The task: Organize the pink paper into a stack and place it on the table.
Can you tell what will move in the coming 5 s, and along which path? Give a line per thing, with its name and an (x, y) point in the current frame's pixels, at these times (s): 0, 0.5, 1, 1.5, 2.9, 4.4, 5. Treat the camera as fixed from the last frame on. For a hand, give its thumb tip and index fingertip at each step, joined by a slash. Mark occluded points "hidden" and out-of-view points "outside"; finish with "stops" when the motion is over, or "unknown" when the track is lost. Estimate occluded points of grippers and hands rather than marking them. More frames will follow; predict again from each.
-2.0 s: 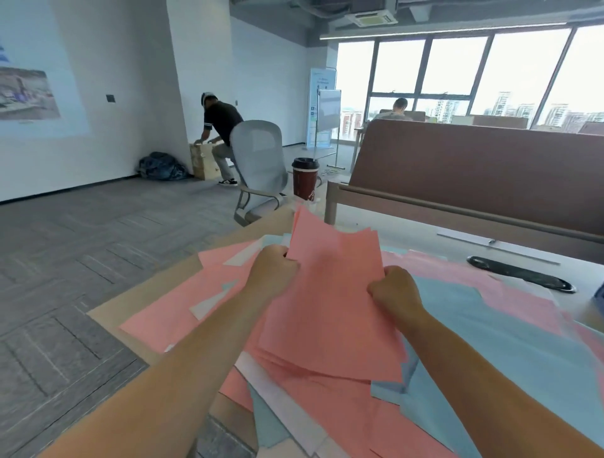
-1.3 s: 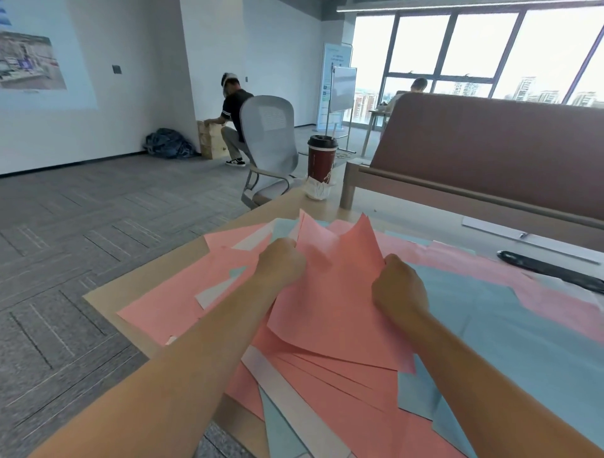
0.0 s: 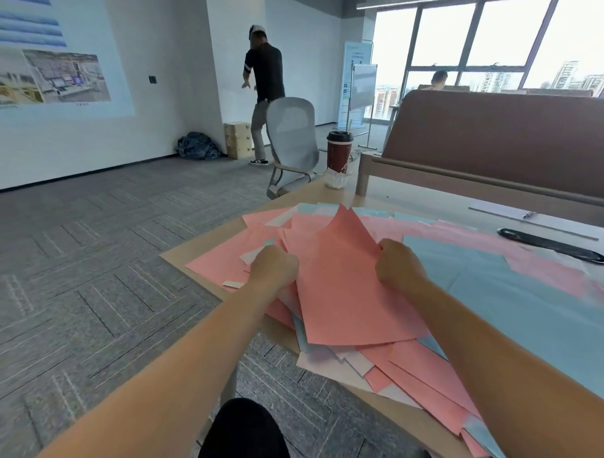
stack of pink paper sheets: (347, 281) (336, 285) (333, 282) (335, 276) (334, 279) (330, 271) (316, 279)
left hand: (288, 262)/(289, 266) (279, 263)/(285, 262) (267, 260)/(266, 259) (271, 242)/(265, 249) (275, 239)/(277, 241) (275, 240)/(283, 246) (281, 250)/(285, 244)
right hand: (388, 263)/(379, 257) (386, 264)/(377, 261) (382, 255)/(377, 251) (380, 258)/(378, 253) (372, 263)/(370, 261) (377, 254)/(378, 247) (352, 247)/(343, 245)

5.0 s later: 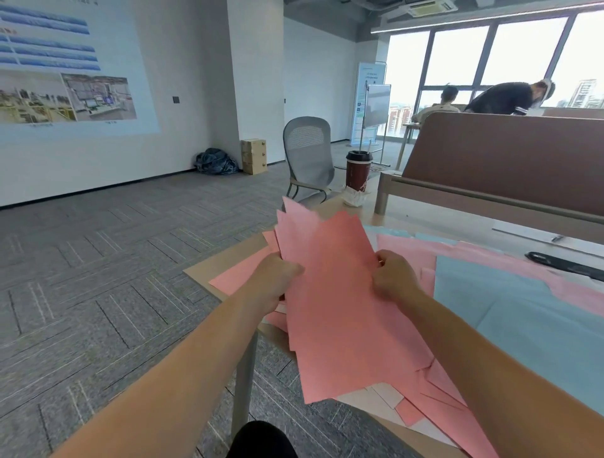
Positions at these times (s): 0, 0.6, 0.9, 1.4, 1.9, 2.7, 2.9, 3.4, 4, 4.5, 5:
stack of pink paper sheets: (340, 300) (341, 179) (355, 189) (362, 194) (357, 205) (365, 188) (370, 188) (362, 223) (370, 222) (403, 230) (428, 282)
left hand: (305, 271)/(308, 264) (297, 157)/(301, 148) (313, 165)/(315, 160) (318, 173)/(307, 189) (314, 211)/(313, 205) (315, 170)/(315, 169) (318, 168)/(323, 168) (335, 227)/(324, 216) (342, 237)/(341, 231) (369, 242)/(375, 236) (390, 274)/(387, 280)
right hand: (376, 268)/(367, 266) (376, 197)/(388, 190) (381, 206)/(385, 200) (402, 201)/(395, 207) (389, 211)/(387, 213) (400, 193)/(398, 197) (410, 191)/(399, 194) (392, 235)/(390, 235) (390, 247)/(388, 245) (441, 252)/(431, 237) (470, 285)/(461, 281)

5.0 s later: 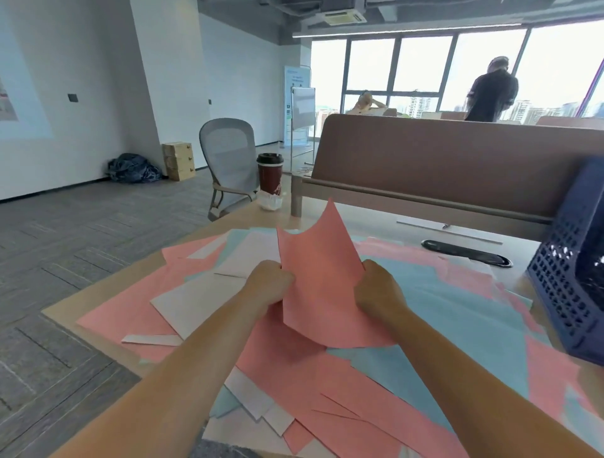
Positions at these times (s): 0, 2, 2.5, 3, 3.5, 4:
stack of pink paper sheets: (328, 285) (301, 315) (291, 295) (246, 306) (238, 272) (303, 334)
left hand: (289, 284)/(290, 288) (238, 310)/(242, 307) (225, 284)/(242, 281) (194, 321)/(203, 302) (176, 284)/(193, 265) (228, 327)/(227, 335)
right hand: (366, 283)/(359, 280) (356, 302)/(347, 301) (347, 296)/(336, 294) (295, 301)/(285, 297) (279, 277)/(279, 283) (347, 303)/(345, 311)

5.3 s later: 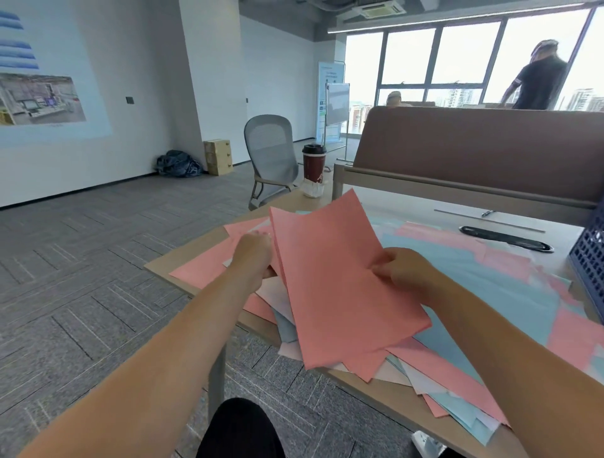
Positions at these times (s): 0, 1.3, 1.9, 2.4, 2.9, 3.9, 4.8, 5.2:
stack of pink paper sheets: (338, 281) (320, 206) (322, 206) (321, 189) (321, 214) (320, 207) outside outside
left hand: (269, 239)/(274, 237) (272, 155)/(279, 146) (289, 187)/(283, 182) (287, 176)/(280, 181) (294, 206)/(287, 198) (292, 228)/(292, 220) outside outside
right hand: (376, 271)/(369, 268) (355, 200)/(357, 191) (350, 203)/(349, 201) (351, 196)/(348, 196) (341, 222)/(343, 222) (354, 234)/(349, 230) outside outside

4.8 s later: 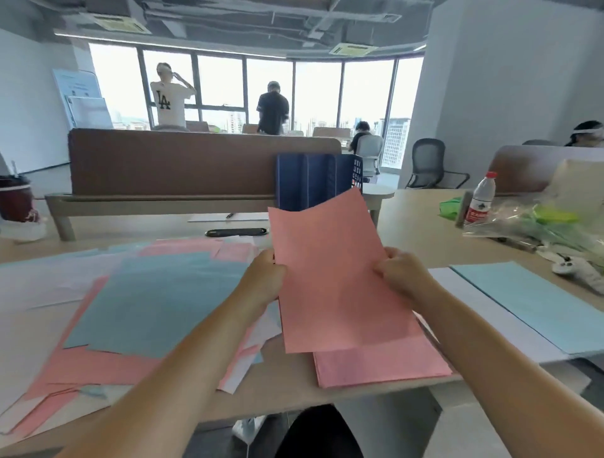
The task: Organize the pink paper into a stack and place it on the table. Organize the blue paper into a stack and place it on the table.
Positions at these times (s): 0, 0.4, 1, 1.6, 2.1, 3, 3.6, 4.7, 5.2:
stack of pink paper sheets: (335, 279) (364, 313) (356, 327) (358, 325) (346, 309) stops
stack of blue paper sheets: (156, 302) (156, 302) (156, 302) (156, 302) (156, 302) (178, 301) (153, 295) (87, 293) (52, 268)
left hand: (292, 276)/(301, 266) (321, 299)/(324, 299) (319, 302)/(311, 293) (322, 305)/(320, 307) (304, 288)/(307, 294) (133, 297)/(124, 298) (94, 306)/(96, 306) (19, 323)/(32, 309) outside
right hand: (378, 271)/(369, 268) (412, 299)/(402, 293) (406, 305)/(408, 311) (401, 309)/(409, 309) (337, 284)/(342, 279) (160, 298)/(189, 285) (156, 301)/(179, 288) (118, 303)/(148, 292) (109, 271)/(118, 280)

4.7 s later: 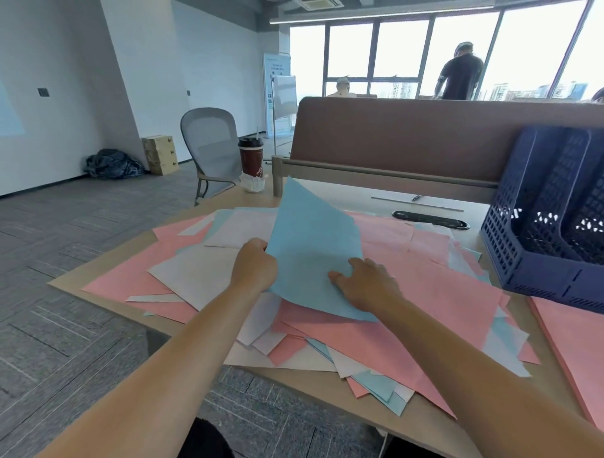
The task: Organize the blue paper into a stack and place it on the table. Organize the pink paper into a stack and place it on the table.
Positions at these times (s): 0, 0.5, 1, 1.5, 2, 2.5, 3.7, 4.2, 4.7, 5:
stack of blue paper sheets: (316, 253) (303, 225) (333, 214) (503, 224) outside outside hidden hidden hidden hidden
left hand: (265, 263)/(272, 254) (245, 245)/(255, 237) (305, 237)/(304, 225) (437, 240)/(434, 234) outside outside outside outside (556, 293)/(543, 307) (387, 269)/(394, 270)
right hand: (330, 268)/(349, 263) (331, 237)/(335, 246) (369, 234)/(369, 228) (527, 244)/(523, 240) outside outside outside outside (582, 294)/(571, 286) (426, 280)/(436, 271)

